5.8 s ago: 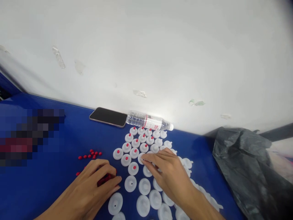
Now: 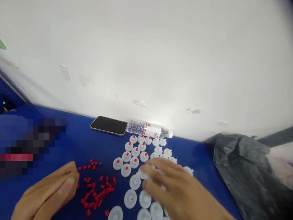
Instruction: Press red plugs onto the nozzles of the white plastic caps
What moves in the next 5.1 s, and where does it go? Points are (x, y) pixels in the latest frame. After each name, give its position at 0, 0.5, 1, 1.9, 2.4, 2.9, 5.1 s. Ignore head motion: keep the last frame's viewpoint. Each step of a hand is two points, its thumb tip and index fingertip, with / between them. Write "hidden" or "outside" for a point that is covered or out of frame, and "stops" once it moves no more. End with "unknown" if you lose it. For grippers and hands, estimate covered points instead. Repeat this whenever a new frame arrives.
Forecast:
white plastic cap: (144, 156) (144, 156) (144, 156) (128, 200) hidden hidden (143, 157)
small red plug: (146, 155) (146, 155) (146, 155) (122, 191) hidden hidden hidden

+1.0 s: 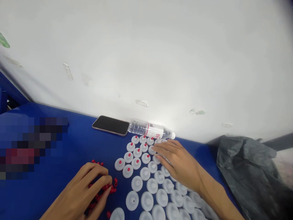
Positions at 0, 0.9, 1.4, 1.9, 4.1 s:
white plastic cap: (146, 158) (130, 203) hidden hidden (145, 158)
small red plug: (148, 156) (124, 193) hidden hidden hidden
left hand: (106, 188)/(110, 185) (109, 204)/(114, 194) unknown
right hand: (158, 155)/(150, 149) (137, 200)/(125, 193) unknown

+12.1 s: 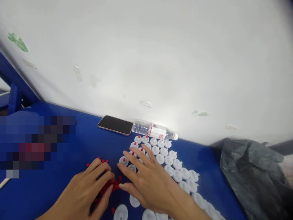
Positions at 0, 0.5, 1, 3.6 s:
white plastic cap: (132, 155) (132, 162) (132, 171) (131, 173)
right hand: (122, 187)/(120, 167) (116, 197)/(111, 194) (130, 183)/(124, 181) (135, 168)/(129, 158)

